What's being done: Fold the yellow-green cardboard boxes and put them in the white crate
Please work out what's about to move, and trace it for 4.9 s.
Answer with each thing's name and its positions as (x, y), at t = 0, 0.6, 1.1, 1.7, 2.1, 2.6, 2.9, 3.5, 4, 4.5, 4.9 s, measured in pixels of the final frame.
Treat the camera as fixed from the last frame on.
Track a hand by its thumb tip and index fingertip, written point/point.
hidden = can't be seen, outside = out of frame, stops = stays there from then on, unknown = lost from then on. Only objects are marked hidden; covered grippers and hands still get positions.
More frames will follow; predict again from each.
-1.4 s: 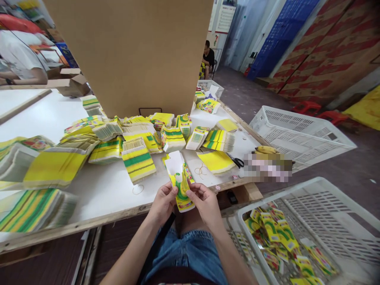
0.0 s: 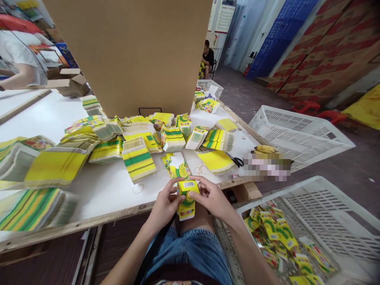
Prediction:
yellow-green cardboard box: (187, 199) (190, 205) (215, 205) hidden hidden hidden hidden hidden hidden hidden hidden
yellow-green cardboard box: (180, 169) (180, 169) (180, 169) (182, 170) (181, 182) (181, 187) (181, 190) (181, 192) (185, 196) (188, 207) (189, 203)
left hand: (186, 197)/(184, 181) (190, 200)/(187, 183) (194, 194)/(199, 185) (182, 193)/(184, 184) (176, 182)/(184, 178) (179, 183)/(184, 179) (174, 184)/(182, 182) (179, 185)/(182, 183) (181, 192)/(179, 174) (185, 203)/(181, 178) (188, 199)/(188, 182)
right hand: (192, 190)/(189, 180) (194, 186)/(190, 182) (224, 193)/(219, 188) (188, 177)/(189, 175) (188, 184)/(190, 183) (187, 189)/(186, 188) (187, 189)/(183, 193) (184, 193)/(183, 199) (192, 190)/(192, 175) (196, 185)/(195, 177) (193, 194)/(192, 183)

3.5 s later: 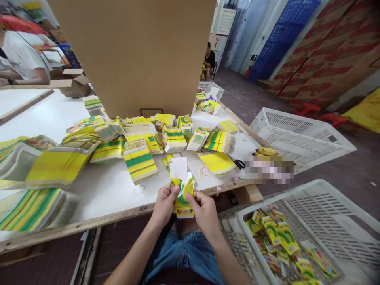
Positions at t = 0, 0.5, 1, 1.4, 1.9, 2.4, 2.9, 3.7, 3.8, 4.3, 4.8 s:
yellow-green cardboard box: (183, 194) (187, 198) (191, 209) (191, 205) (195, 208) hidden hidden hidden hidden hidden hidden
yellow-green cardboard box: hidden hidden hidden (182, 172) (182, 172) (182, 172) (184, 175) (188, 192) (186, 193) (189, 208) (198, 219)
left hand: (181, 186)/(184, 184) (183, 194)/(180, 176) (187, 205)/(183, 180) (190, 201)/(190, 183) (195, 203)/(192, 187) (185, 196)/(187, 184) (176, 183)/(178, 177) (185, 190)/(183, 182) (184, 192)/(176, 179) (186, 204)/(182, 187) (194, 212)/(187, 184)
right hand: (186, 194)/(184, 201) (194, 192)/(194, 176) (199, 187)/(197, 178) (194, 196)/(193, 185) (197, 190)/(195, 187) (202, 182)/(203, 178) (193, 178)/(194, 178) (191, 195)/(193, 200) (189, 196)/(192, 193) (195, 193)/(195, 184) (201, 189)/(200, 195)

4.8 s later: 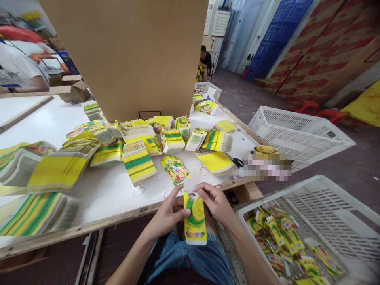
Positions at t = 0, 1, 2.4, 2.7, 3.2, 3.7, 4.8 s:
yellow-green cardboard box: (195, 217) (199, 208) hidden hidden hidden hidden hidden
yellow-green cardboard box: hidden hidden hidden hidden (183, 172) (186, 189) (191, 209)
left hand: (192, 211)/(186, 184) (198, 203)/(194, 187) (174, 175)/(178, 174) (179, 175)/(179, 173) (177, 176)/(168, 166) (185, 187)/(191, 182) (188, 204)/(184, 191)
right hand: (199, 189)/(198, 194) (203, 191)/(199, 186) (175, 185)/(172, 175) (186, 179)/(188, 171) (190, 173)/(190, 175) (190, 187)/(190, 185) (198, 194)/(194, 188)

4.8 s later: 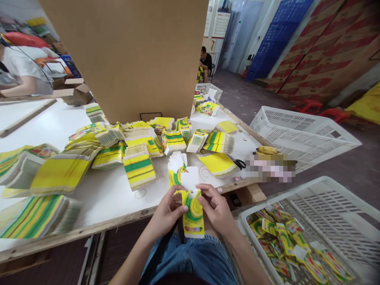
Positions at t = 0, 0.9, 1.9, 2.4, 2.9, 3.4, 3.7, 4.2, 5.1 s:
yellow-green cardboard box: hidden (181, 175) (181, 175) (181, 175) (179, 175) (182, 189) (183, 190) (186, 199) (194, 213)
left hand: (189, 207)/(185, 193) (191, 207)/(189, 189) (192, 203)/(188, 186) (183, 194)/(184, 183) (178, 189)/(176, 179) (180, 189)/(186, 181) (182, 186)/(183, 184) (184, 196)/(179, 178) (190, 209)/(183, 188)
right hand: (199, 197)/(195, 190) (207, 190)/(200, 183) (197, 192)/(193, 185) (204, 186)/(206, 181) (189, 181)/(190, 181) (187, 192)/(188, 190) (186, 195)/(190, 197) (193, 190)/(193, 175) (199, 191)/(196, 195)

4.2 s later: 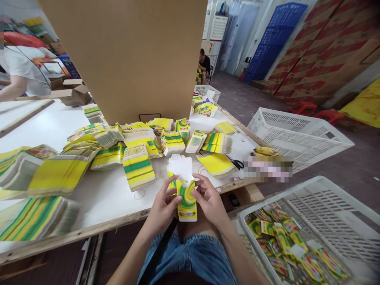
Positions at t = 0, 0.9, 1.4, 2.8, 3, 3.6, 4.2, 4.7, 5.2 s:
yellow-green cardboard box: (186, 198) (195, 211) (192, 205) (196, 206) (225, 207) hidden hidden hidden hidden
yellow-green cardboard box: hidden hidden (181, 174) (181, 174) (181, 174) (180, 177) (181, 175) (178, 192) (180, 193)
left hand: (184, 195)/(179, 178) (190, 208)/(183, 188) (190, 204)/(188, 186) (195, 203)/(191, 186) (194, 198)/(192, 181) (179, 195)/(180, 185) (177, 188)/(175, 180) (175, 189)/(182, 183) (178, 186)/(180, 185)
right hand: (193, 190)/(192, 175) (198, 191)/(195, 195) (195, 199)/(192, 186) (199, 190)/(196, 185) (232, 191)/(228, 186) (186, 183)/(186, 181) (190, 181)/(189, 177) (185, 192)/(184, 189) (185, 193)/(187, 197)

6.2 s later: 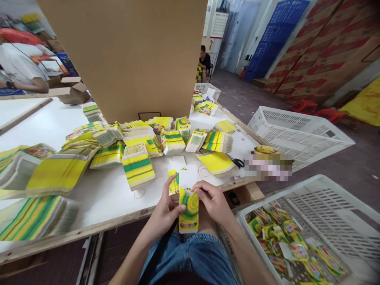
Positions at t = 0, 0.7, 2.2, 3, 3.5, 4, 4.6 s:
yellow-green cardboard box: hidden (182, 174) (183, 174) (183, 192) (187, 201) (189, 205) (190, 210)
left hand: (186, 206)/(178, 179) (190, 203)/(187, 184) (182, 193)/(185, 187) (184, 188)/(184, 185) (186, 199)/(180, 179) (186, 198)/(180, 184) (189, 206)/(180, 183)
right hand: (195, 189)/(191, 194) (194, 197)/(192, 184) (190, 177)/(191, 177) (187, 193)/(190, 196) (193, 193)/(192, 178) (196, 193)/(193, 182) (199, 193)/(195, 191)

